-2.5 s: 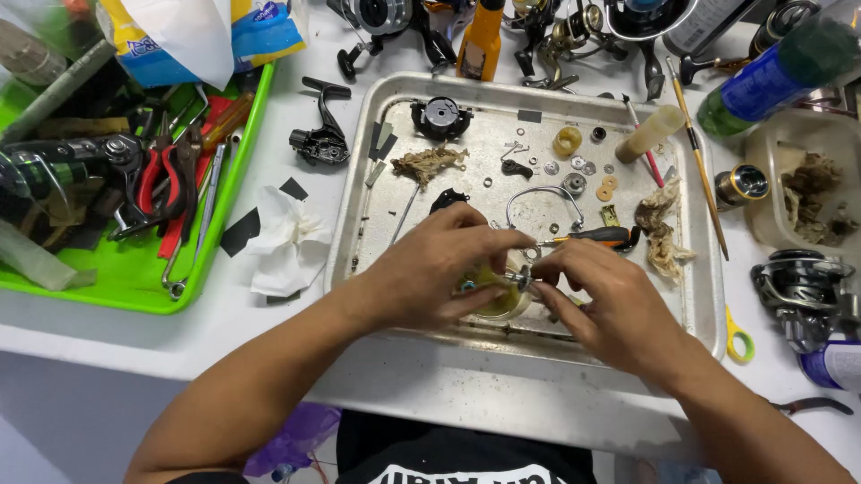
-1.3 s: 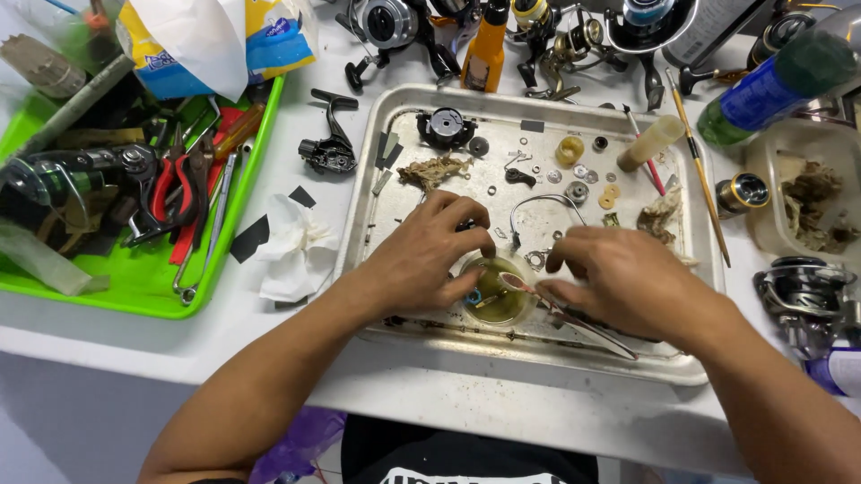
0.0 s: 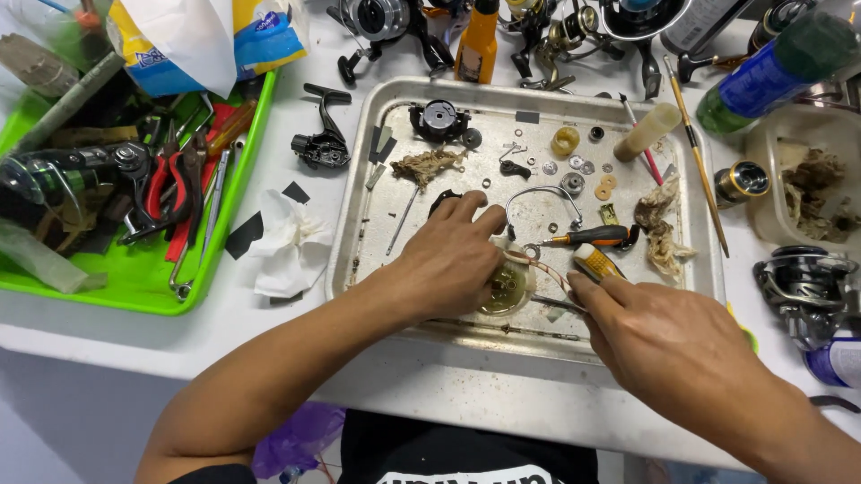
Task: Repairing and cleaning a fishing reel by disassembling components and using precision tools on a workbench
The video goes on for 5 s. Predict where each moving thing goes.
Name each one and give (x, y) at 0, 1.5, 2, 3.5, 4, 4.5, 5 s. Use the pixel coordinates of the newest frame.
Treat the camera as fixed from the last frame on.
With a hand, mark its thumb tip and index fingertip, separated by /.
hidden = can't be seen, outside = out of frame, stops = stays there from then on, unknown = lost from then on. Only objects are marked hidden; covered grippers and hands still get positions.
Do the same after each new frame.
thin steel reel shaft: (402, 221) (402, 221) (402, 221) hidden (529, 203) (550, 197) (562, 179)
red and white toothbrush: (554, 276) (551, 267) (579, 287) (580, 312) stops
left hand: (483, 281)/(476, 280) (504, 285)/(495, 263) (498, 287)/(493, 259) (394, 177)/(395, 168) (514, 196)/(505, 203) (494, 197)/(478, 225) (508, 238)/(484, 245)
right hand: (584, 319)/(576, 279) (601, 312)/(592, 302) (603, 328)/(598, 297) (428, 197)/(409, 174) (531, 220)/(520, 208) (577, 213)/(562, 188) (615, 155)/(599, 149)

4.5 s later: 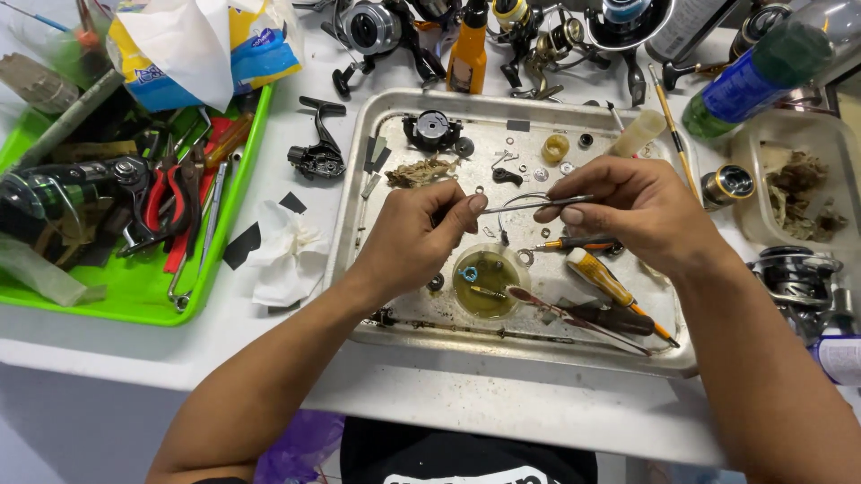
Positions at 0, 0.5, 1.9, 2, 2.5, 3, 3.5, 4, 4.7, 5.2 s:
thin steel reel shaft: (538, 206) (551, 188) (524, 238) (527, 239) (508, 260) (510, 267) (511, 263) (512, 261) (514, 267) (519, 258)
small brass pinion gear: (487, 292) (487, 292) hidden hidden hidden hidden hidden hidden (506, 271) hidden
left hand: (485, 205)/(470, 233) (500, 245)/(477, 253) (480, 283)/(492, 273) (477, 282)/(488, 273) (487, 289)/(482, 289) (506, 283)/(488, 281) (494, 283)/(486, 286) (506, 282)/(501, 265) (505, 286)/(503, 266) (494, 291)/(497, 271)
right hand: (567, 220)/(552, 195) (602, 163)/(586, 157) (537, 220)/(526, 216) (546, 212)/(535, 208) (538, 243)/(526, 239) (519, 252)/(534, 248) (504, 275)/(542, 280) (521, 264)/(520, 253) (524, 270)/(528, 264) (540, 243)/(544, 241)

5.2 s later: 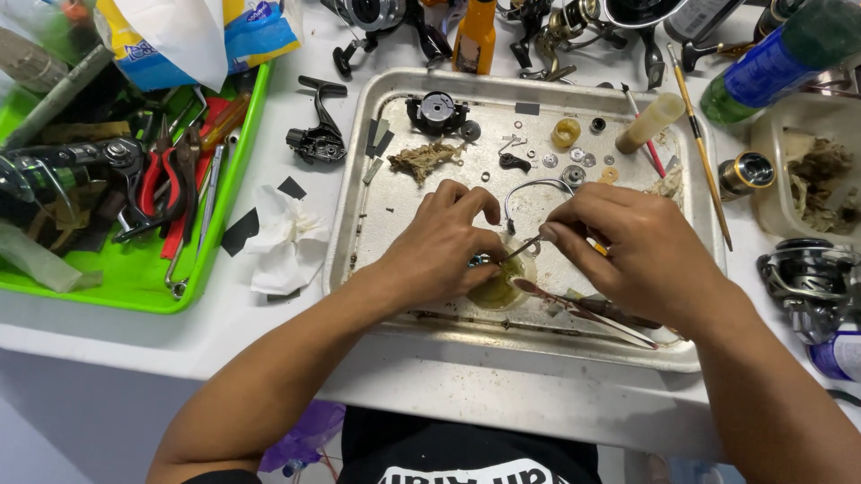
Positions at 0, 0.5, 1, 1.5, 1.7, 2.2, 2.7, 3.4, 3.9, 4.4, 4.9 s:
thin steel reel shaft: (525, 247) (527, 252) (525, 250) (516, 255) (537, 242) (520, 249) (524, 243) (559, 227) (555, 228) (569, 219) (550, 234)
left hand: (497, 281)/(502, 260) (499, 284)/(501, 263) (495, 283)/(501, 261) (511, 272)/(510, 255) (509, 272)/(509, 259) (507, 262)/(518, 248) (499, 277)/(495, 254) (500, 277)/(490, 253) (506, 268)/(498, 250) (507, 259)/(502, 245) (515, 256)/(511, 247)
right hand: (547, 233)/(552, 231) (543, 236)/(545, 232) (546, 239)/(547, 233) (521, 259)/(520, 251) (557, 228)/(564, 228) (524, 248)/(528, 241) (542, 232)/(548, 234) (594, 204)/(594, 211) (591, 207)/(592, 212) (617, 199)/(615, 205) (567, 221)/(571, 242)

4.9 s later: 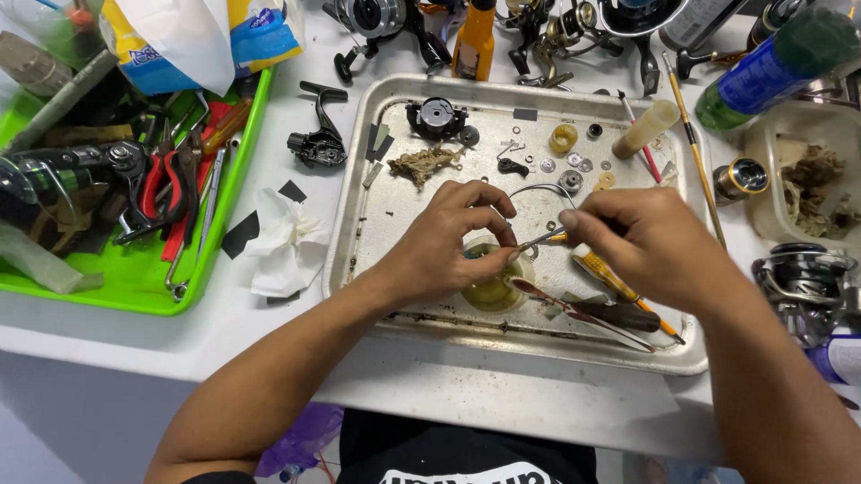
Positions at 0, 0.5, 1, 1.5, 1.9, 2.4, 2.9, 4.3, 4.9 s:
thin steel reel shaft: (548, 237) (529, 246) (551, 213) (542, 220) (527, 229) (524, 234) (525, 229) (547, 235) (537, 228)
small brass pinion gear: (521, 247) (522, 247) (522, 222) (523, 224) (514, 227) (513, 233) (514, 229) (518, 234) (514, 226)
left hand: (514, 259)/(509, 250) (516, 253)/(514, 247) (511, 236)/(503, 230) (499, 233)/(488, 227) (491, 224)/(491, 206) (497, 227)/(499, 211) (495, 222)/(495, 211) (495, 224)/(494, 212) (485, 227)/(490, 214)
right hand: (565, 224)/(568, 245) (532, 241)/(553, 256) (573, 197)/(584, 234) (549, 210)/(551, 244) (537, 237)/(561, 255) (527, 233)/(564, 262) (531, 229)/(568, 257) (527, 262)/(567, 269) (529, 228)/(570, 252)

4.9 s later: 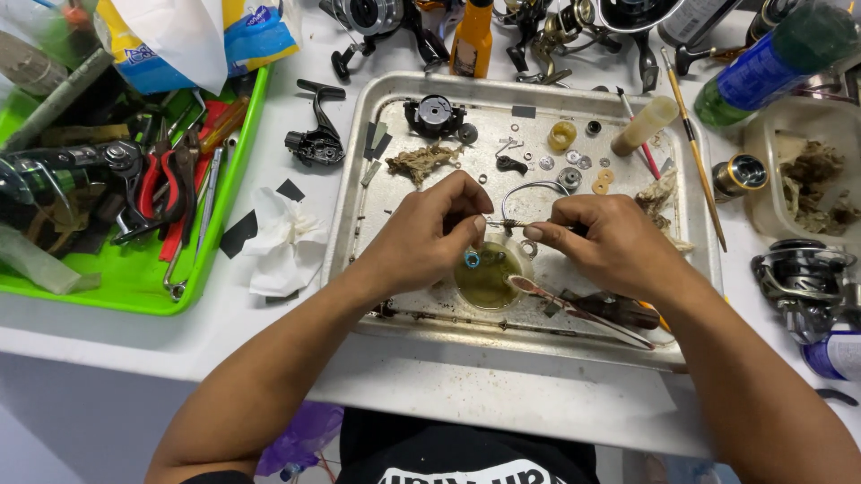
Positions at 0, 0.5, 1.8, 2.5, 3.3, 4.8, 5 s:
thin steel reel shaft: (535, 226) (548, 228) (547, 230) (526, 231) (518, 232) (544, 231) (527, 228)
right hand: (528, 227)/(569, 250) (525, 250)/(567, 253) (520, 265)/(572, 256) (520, 224)/(567, 262) (512, 232)/(558, 263) (519, 250)/(548, 254) (535, 222)/(540, 251)

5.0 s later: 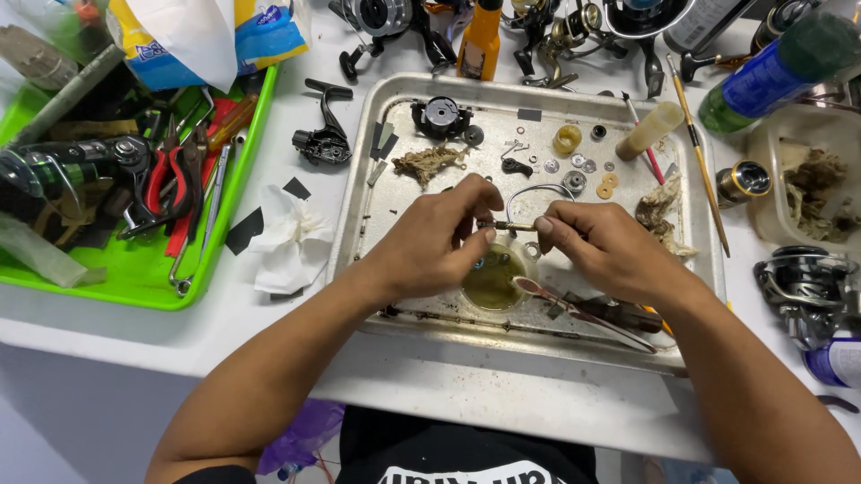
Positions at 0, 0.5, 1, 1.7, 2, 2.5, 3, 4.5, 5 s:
thin steel reel shaft: (533, 229) (593, 205) (587, 216) (585, 220) (596, 212) (628, 206) (612, 212) (596, 230) (591, 232)
small brass pinion gear: (511, 226) (500, 216) (505, 224) (512, 236) (515, 241) (524, 245) hidden (500, 251) hidden
left hand: (492, 235)/(499, 212) (495, 224)/(492, 215) (497, 269)/(489, 252) (502, 281)/(495, 265) (509, 248)/(506, 242) (512, 252)/(511, 242) (508, 273)/(500, 257) (490, 261)/(500, 242) (497, 280)/(494, 265)
right hand: (540, 223)/(545, 252) (629, 202)/(636, 239) (624, 218)/(625, 237) (621, 221)/(615, 238) (633, 214)/(631, 234) (651, 213)/(648, 219) (635, 219)/(630, 210) (616, 236)/(610, 225) (606, 238)/(602, 231)

